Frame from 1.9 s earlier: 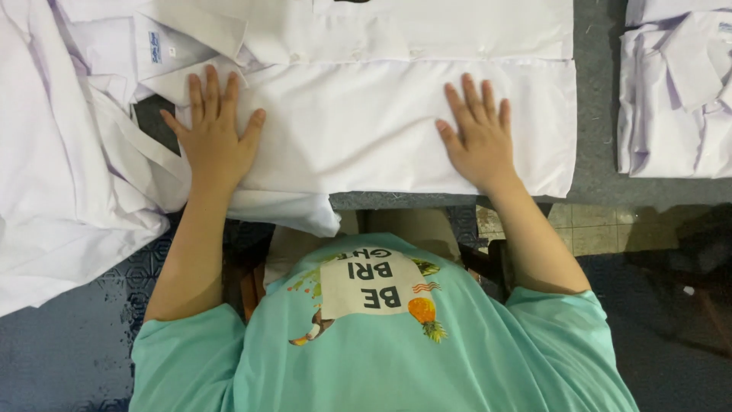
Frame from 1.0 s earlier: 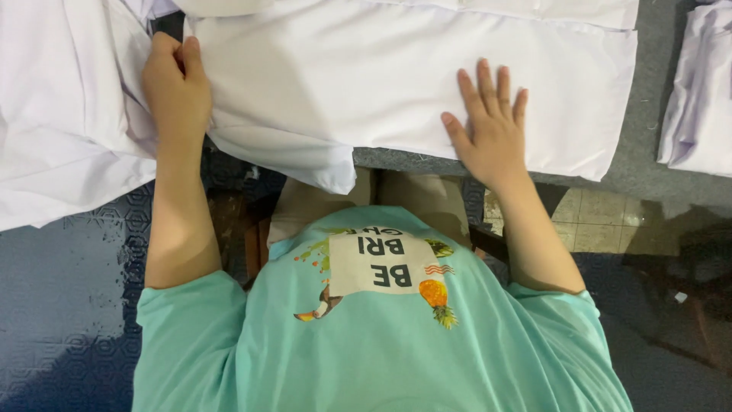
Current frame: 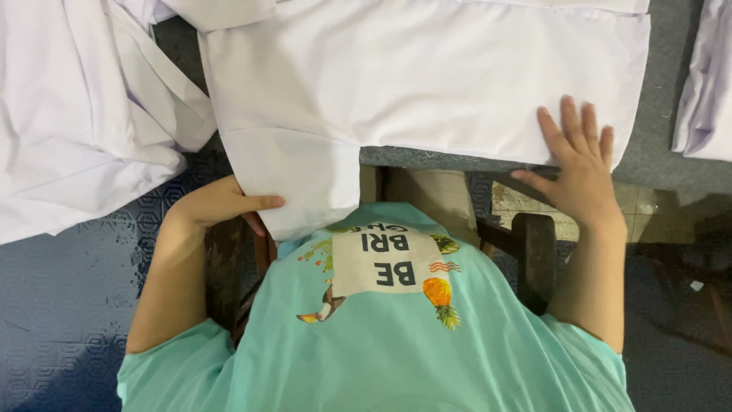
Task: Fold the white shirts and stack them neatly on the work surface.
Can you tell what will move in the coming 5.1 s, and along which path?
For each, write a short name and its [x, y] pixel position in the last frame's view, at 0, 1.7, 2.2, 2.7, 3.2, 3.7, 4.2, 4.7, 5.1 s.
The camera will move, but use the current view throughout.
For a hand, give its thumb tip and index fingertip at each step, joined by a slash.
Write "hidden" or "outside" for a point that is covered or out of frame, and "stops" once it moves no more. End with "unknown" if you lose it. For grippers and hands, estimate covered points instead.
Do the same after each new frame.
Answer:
white short-sleeved collared shirt: [412, 55] outside outside outside [423, 10] [425, 23] [414, 28] [447, 20] [432, 12]
left hand: [281, 205]/[286, 198] outside [230, 71]/[218, 56] [238, 49]/outside [264, 128]/[265, 100] [230, 100]/[247, 85] [252, 176]/[247, 192] [238, 16]/outside [192, 30]/[193, 15]
right hand: [515, 176]/[540, 107] outside [618, 115]/[628, 125] [630, 109]/[646, 60] [613, 133]/[607, 117] [628, 105]/[630, 103] [626, 101]/[655, 81] [329, 137]/[337, 76] [499, 96]/[534, 52]

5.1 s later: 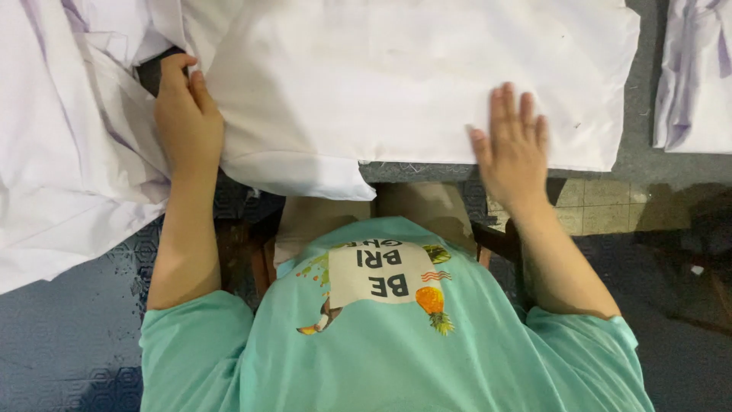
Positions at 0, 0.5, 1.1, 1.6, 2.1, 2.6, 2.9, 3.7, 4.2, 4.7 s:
white short-sleeved collared shirt: [409, 57] [398, 64] [433, 73] [433, 78] [439, 84] [431, 81] [433, 81] [405, 72] stops
left hand: [191, 76]/[193, 63] [214, 113]/[190, 144] [245, 120]/[218, 81] [240, 108]/[228, 81] [248, 109]/[237, 85] [244, 104]/[240, 104] [243, 105]/[241, 104] [359, 158]/[359, 142] [355, 140]/[355, 119] [354, 139]/[353, 119]
right hand: [472, 129]/[501, 90] [598, 133]/[608, 132] [398, 146]/[402, 133] [362, 140]/[361, 147] [356, 146]/[356, 150] [308, 93]/[310, 100] [338, 126]/[338, 134] [460, 113]/[453, 114] [459, 105]/[454, 105] [474, 76]/[469, 72]

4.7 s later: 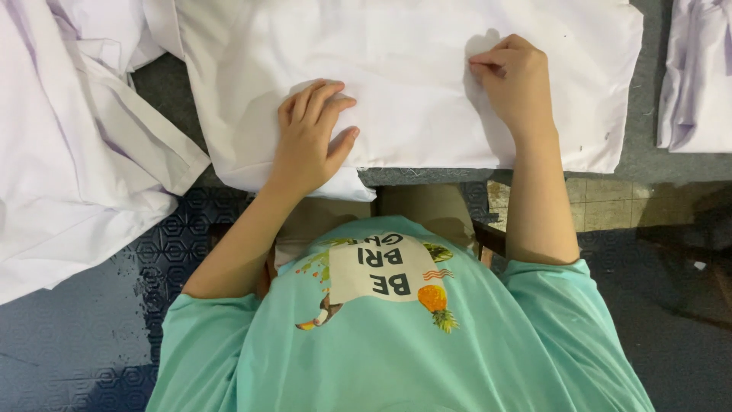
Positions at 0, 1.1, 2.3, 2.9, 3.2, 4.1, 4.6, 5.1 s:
left hand: [353, 130]/[351, 108] [356, 130]/[353, 108] [350, 132]/[348, 109] [348, 132]/[345, 108] [339, 132]/[335, 109] [347, 128]/[344, 108] [353, 127]/[351, 106] [352, 128]/[350, 108]
right hand: [478, 64]/[473, 60] [386, 60]/[386, 64] [589, 26]/[584, 26] [524, 108]/[525, 111] [622, 79]/[618, 78] [631, 93]/[630, 88] [591, 115]/[597, 107] [612, 103]/[610, 104]

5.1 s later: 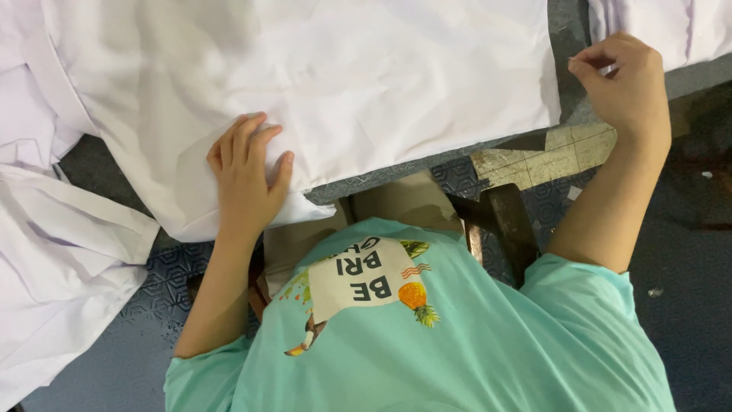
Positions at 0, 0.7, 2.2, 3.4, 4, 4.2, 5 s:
white short-sleeved collared shirt: [309, 63] [309, 63] [353, 72] [337, 19] stops
left hand: [286, 154]/[279, 134] [272, 137]/[271, 118] outside outside outside [306, 5]/outside [310, 7]/outside
right hand: [576, 65]/[574, 66] outside/[612, 4] outside outside outside outside outside

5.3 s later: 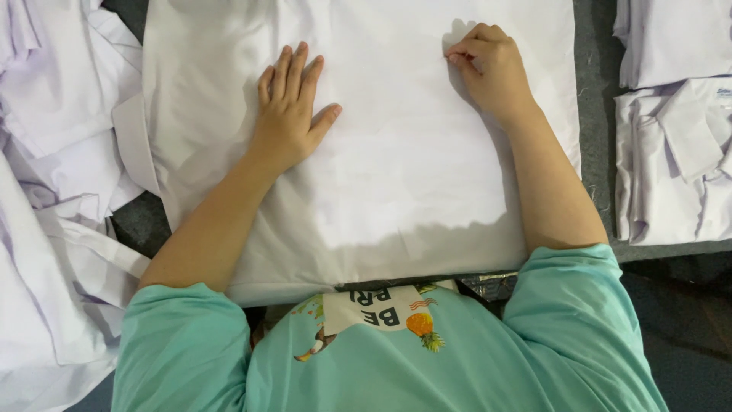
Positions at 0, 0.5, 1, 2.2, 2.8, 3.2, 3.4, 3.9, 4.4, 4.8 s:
right hand: [458, 57]/[449, 57] [464, 56]/[458, 60] [470, 48]/[464, 46] outside outside [474, 4]/[471, 2] outside [468, 4]/[473, 3] [479, 0]/[473, 4] outside

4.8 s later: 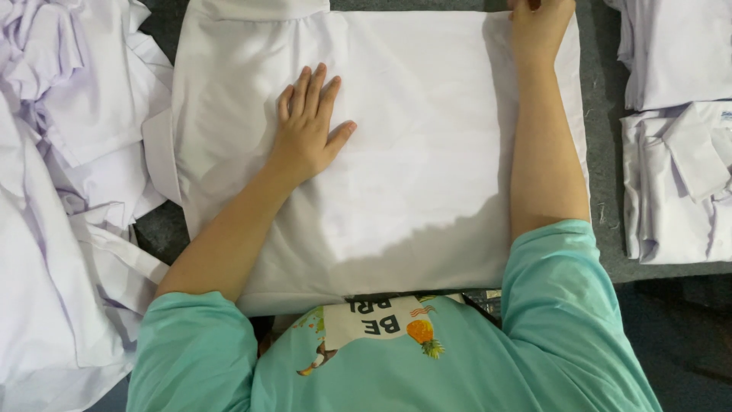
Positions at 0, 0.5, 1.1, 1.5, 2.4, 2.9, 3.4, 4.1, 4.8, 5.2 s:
white short-sleeved collared shirt: [377, 152] [377, 152] [377, 152] [377, 152] [377, 152] [377, 152] [377, 152] [377, 152] [385, 170] [394, 164]
left hand: [351, 125]/[337, 81] [343, 115]/[334, 78] [343, 114]/[334, 77] [343, 113]/[332, 76] [297, 77]/[264, 41] [273, 61]/[234, 32] [269, 61]/[227, 31] [230, 39]/[233, 40] outside/[177, 8] [193, 20]/[188, 6]
right hand: outside/[528, 8] [426, 61]/[420, 55] [410, 53]/[399, 59] [397, 67]/[396, 70] [429, 56]/[437, 20] [363, 103]/[372, 57] [500, 49]/[517, 18] [433, 53]/[427, 50] outside [422, 33]/[404, 26]

